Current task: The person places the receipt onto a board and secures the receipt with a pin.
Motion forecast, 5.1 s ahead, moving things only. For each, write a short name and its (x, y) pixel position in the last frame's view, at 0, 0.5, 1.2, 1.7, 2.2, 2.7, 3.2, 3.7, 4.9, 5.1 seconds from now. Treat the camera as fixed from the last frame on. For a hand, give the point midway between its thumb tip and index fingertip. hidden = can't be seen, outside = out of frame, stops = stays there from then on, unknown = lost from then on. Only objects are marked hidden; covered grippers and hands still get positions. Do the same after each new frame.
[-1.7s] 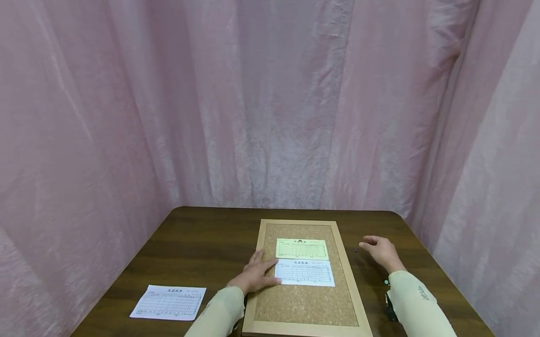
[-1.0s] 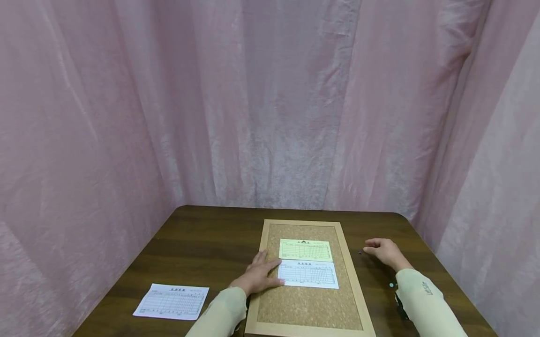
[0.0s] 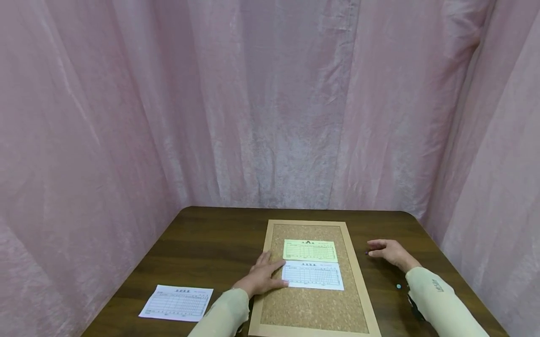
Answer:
purple push pin: (366, 253) (366, 253) (366, 253) (366, 252) (366, 252) (365, 252) (366, 250) (368, 247) (364, 243) (362, 242)

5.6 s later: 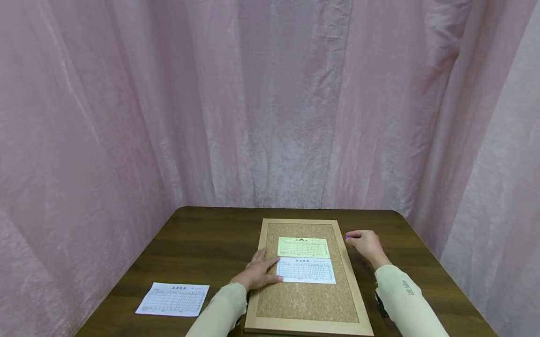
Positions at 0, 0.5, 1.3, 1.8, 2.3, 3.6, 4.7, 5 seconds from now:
purple push pin: (348, 238) (340, 237) (325, 244) (318, 248) (311, 250) (304, 252) (303, 258) (303, 258)
right hand: (343, 237) (335, 237) (321, 245) (315, 248) (308, 250) (300, 252) (300, 258) (300, 259)

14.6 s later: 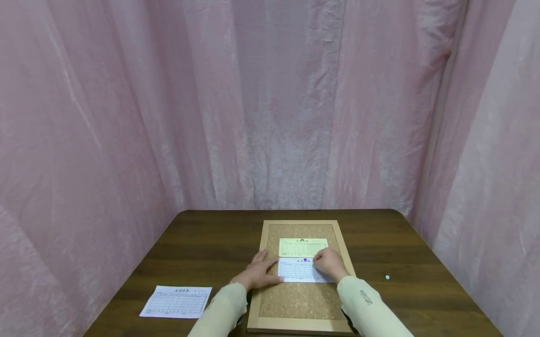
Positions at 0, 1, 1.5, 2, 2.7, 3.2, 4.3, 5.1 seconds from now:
left hand: (279, 267) (271, 268) (262, 262) (253, 260) (244, 257) (231, 255) (200, 256) (171, 265)
right hand: (312, 264) (323, 261) (329, 257) (331, 260) (333, 267) (333, 267) unknown

